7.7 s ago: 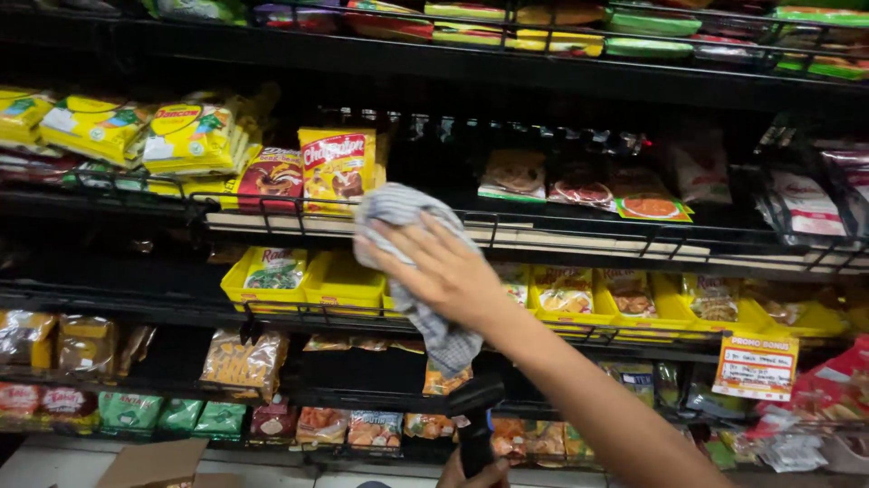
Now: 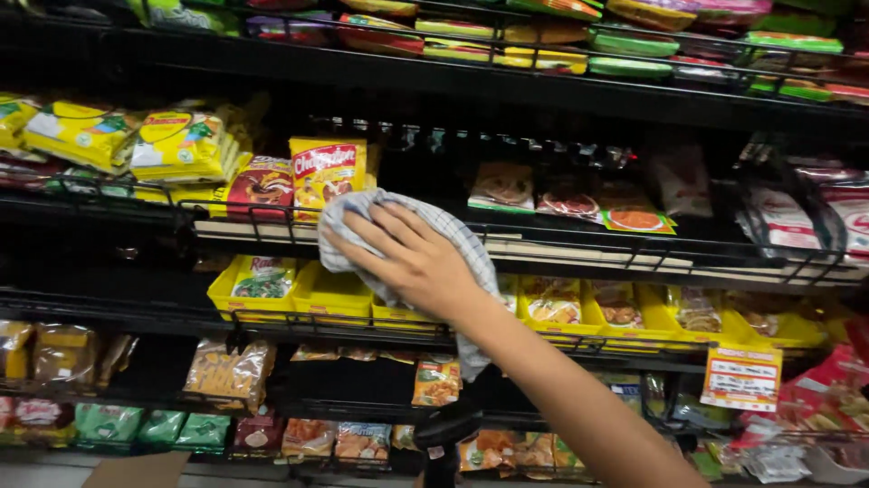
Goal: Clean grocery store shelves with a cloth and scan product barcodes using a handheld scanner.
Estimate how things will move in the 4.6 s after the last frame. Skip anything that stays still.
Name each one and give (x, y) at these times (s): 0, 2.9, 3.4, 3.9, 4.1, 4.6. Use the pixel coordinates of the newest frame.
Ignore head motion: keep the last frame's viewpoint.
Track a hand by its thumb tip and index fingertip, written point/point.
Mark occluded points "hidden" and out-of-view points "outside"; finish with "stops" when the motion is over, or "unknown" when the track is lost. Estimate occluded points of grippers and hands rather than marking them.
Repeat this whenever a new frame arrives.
checkered cleaning cloth: (414, 264) (745, 309) (701, 280) (593, 281) (665, 297) (522, 277)
black handheld barcode scanner: hidden hidden hidden (445, 451) (441, 453) (466, 454)
right hand: (374, 264)/(332, 230) (792, 298)/(842, 258) (694, 262)/(734, 226) (576, 257)/(596, 212) (673, 239)/(696, 215) (474, 210)/(474, 205)

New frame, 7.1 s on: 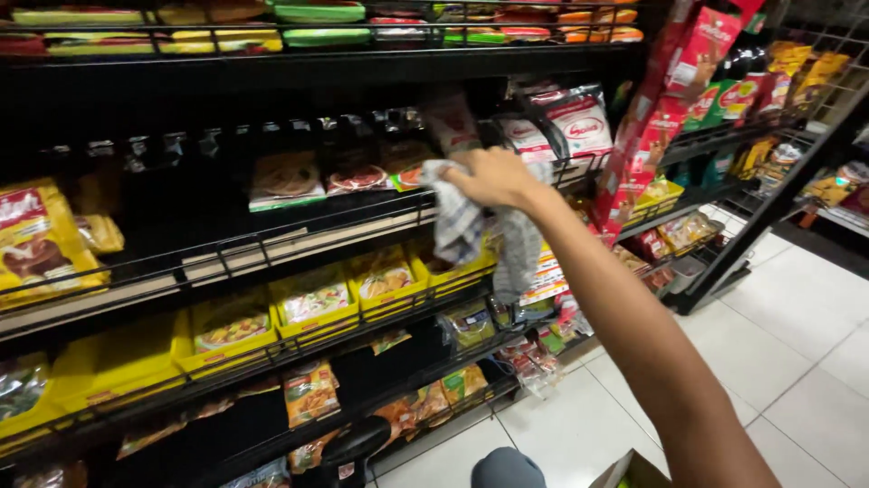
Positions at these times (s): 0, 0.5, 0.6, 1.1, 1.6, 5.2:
checkered cleaning cloth: (482, 224) (466, 210) (466, 257) (414, 487) outside outside
black handheld barcode scanner: hidden hidden hidden (348, 473) (392, 481) outside
small open cardboard box of sachets: (630, 473) (630, 473) (630, 473) (630, 473) (630, 473) (613, 481)
right hand: (443, 172)/(447, 165) (460, 239)/(451, 204) (480, 272)/(475, 238) (428, 440)/(436, 414) outside/(386, 487) outside

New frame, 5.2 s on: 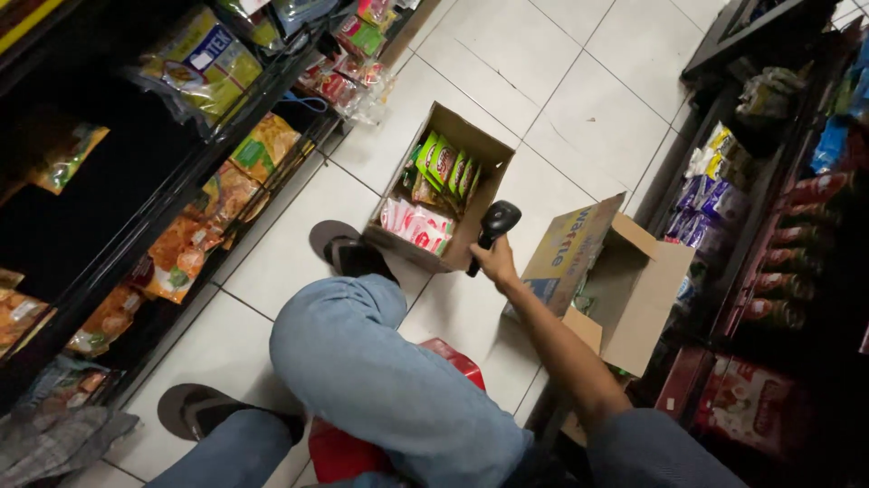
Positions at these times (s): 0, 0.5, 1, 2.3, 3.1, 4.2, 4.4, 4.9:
black handheld barcode scanner: (496, 228) (495, 220) (449, 249) (409, 250) (415, 208) (65, 340) (73, 305) (80, 306)
small open cardboard box of sachets: (441, 187) (433, 187) (416, 188) (434, 194) stops
white and pink Ajinomoto packet: hidden hidden hidden (394, 221) (386, 213) outside outside (6, 413)
right hand: (473, 244)/(486, 231) (475, 234)/(482, 228) (427, 248)/(434, 250) (425, 258)/(416, 246) (432, 231)/(431, 213) (65, 394)/(69, 384) (50, 359)/(54, 337) (57, 370)/(62, 338)

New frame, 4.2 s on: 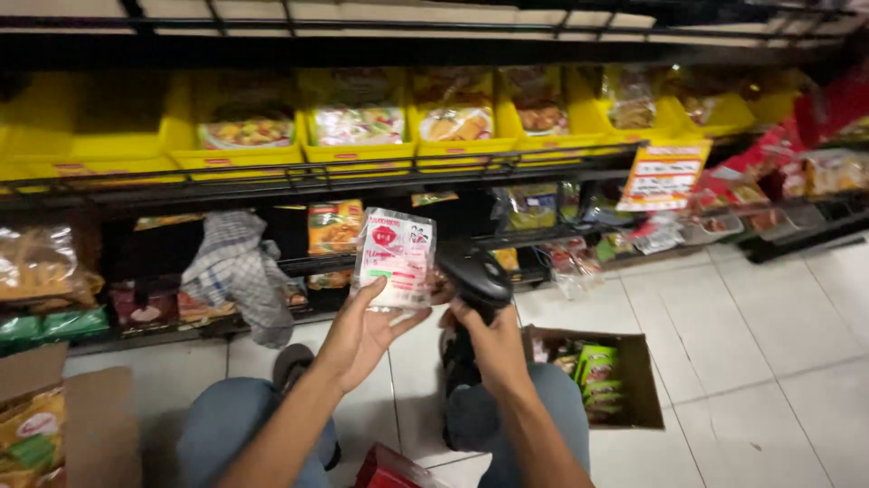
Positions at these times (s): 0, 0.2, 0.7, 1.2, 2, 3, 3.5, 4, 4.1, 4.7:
black handheld barcode scanner: (472, 285) (492, 275) (500, 278) (486, 280) (449, 302) (427, 323) (426, 323) (428, 323) (429, 322) (460, 302)
white and pink Ajinomoto packet: (396, 258) (401, 265) (425, 292) (416, 307) (361, 261) (334, 255) (335, 255) (334, 255) (336, 256) (368, 271)
left hand: (382, 278)/(410, 273) (369, 278)/(412, 278) (420, 310)/(425, 302) (381, 293)/(413, 300) (313, 262)/(354, 250) (284, 254)/(324, 239) (285, 254)/(325, 238) (284, 253)/(324, 240) (286, 253)/(325, 240) (375, 292)/(364, 262)
right hand: (450, 306)/(446, 303) (462, 287)/(464, 280) (460, 293)/(473, 283) (453, 295)/(462, 280) (434, 322)/(434, 321) (412, 346)/(416, 348) (413, 348)/(414, 350) (413, 347)/(415, 355) (414, 346)/(416, 352) (424, 329)/(432, 300)

